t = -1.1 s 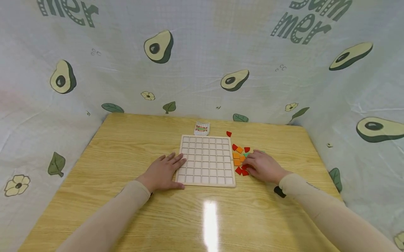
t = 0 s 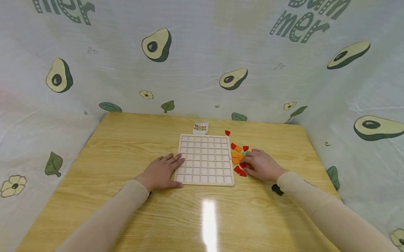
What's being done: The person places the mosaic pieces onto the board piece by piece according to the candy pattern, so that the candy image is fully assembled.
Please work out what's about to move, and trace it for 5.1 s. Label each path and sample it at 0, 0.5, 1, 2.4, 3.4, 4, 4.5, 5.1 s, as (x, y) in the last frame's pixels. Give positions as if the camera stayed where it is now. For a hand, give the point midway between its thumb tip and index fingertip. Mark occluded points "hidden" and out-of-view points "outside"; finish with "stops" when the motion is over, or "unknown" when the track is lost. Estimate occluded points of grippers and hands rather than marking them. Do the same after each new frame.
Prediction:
red quarter-circle mosaic piece: (243, 165) (244, 165) (244, 165) (245, 165) (241, 166) (241, 165) (242, 165) (203, 145)
right hand: (245, 168) (245, 167) (245, 168) (245, 169) (243, 168) (242, 168) (242, 167) (202, 148)

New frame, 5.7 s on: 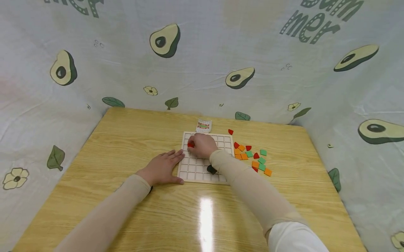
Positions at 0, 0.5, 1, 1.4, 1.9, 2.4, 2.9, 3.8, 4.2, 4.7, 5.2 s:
red quarter-circle mosaic piece: (246, 174) (246, 174) (246, 174) (246, 174) (246, 174) (246, 174) (244, 173) (247, 169) (248, 168) (247, 163) (227, 153)
right hand: (188, 147) (188, 147) (188, 149) (190, 149) (225, 155) (249, 161) (244, 172) (249, 171) (250, 170) (250, 165) (228, 156)

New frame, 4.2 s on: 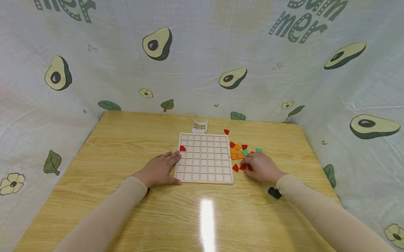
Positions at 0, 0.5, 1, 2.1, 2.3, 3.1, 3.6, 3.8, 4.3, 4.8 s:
red quarter-circle mosaic piece: (243, 167) (242, 162) (222, 153) (189, 148) stops
right hand: (245, 169) (245, 164) (224, 156) (189, 149) (190, 149) (202, 149) (240, 157) (249, 160) (255, 165) (254, 165)

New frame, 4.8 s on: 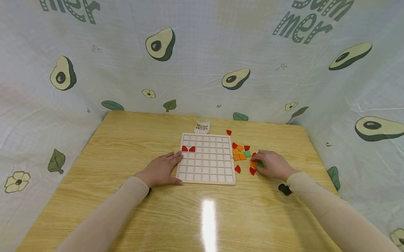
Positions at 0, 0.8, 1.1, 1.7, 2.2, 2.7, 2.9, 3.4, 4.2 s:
orange square mosaic piece: (254, 165) (253, 163) (251, 161) (215, 149) (200, 148) stops
right hand: (256, 166) (256, 165) (253, 163) (216, 151) (201, 149) (199, 150) (202, 147) (237, 151) (268, 173)

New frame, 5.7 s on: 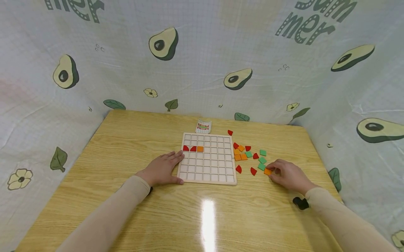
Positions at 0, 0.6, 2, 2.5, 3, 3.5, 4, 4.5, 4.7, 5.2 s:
orange square mosaic piece: (268, 172) (269, 170) (206, 149) stops
right hand: (272, 175) (273, 173) (208, 149) (208, 150) (217, 150) (250, 161) (256, 174) (254, 171) stops

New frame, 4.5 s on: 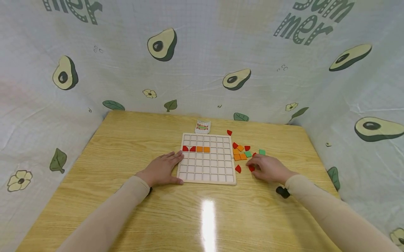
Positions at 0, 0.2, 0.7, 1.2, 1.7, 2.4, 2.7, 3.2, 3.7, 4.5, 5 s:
red quarter-circle mosaic piece: (252, 169) (252, 168) (252, 168) (250, 166) (252, 167) (251, 167) (250, 167) (250, 167) (250, 164) (214, 148) (213, 149)
right hand: (253, 171) (253, 170) (253, 170) (253, 166) (253, 170) (251, 170) (251, 170) (251, 170) (250, 167) (213, 151) (213, 151)

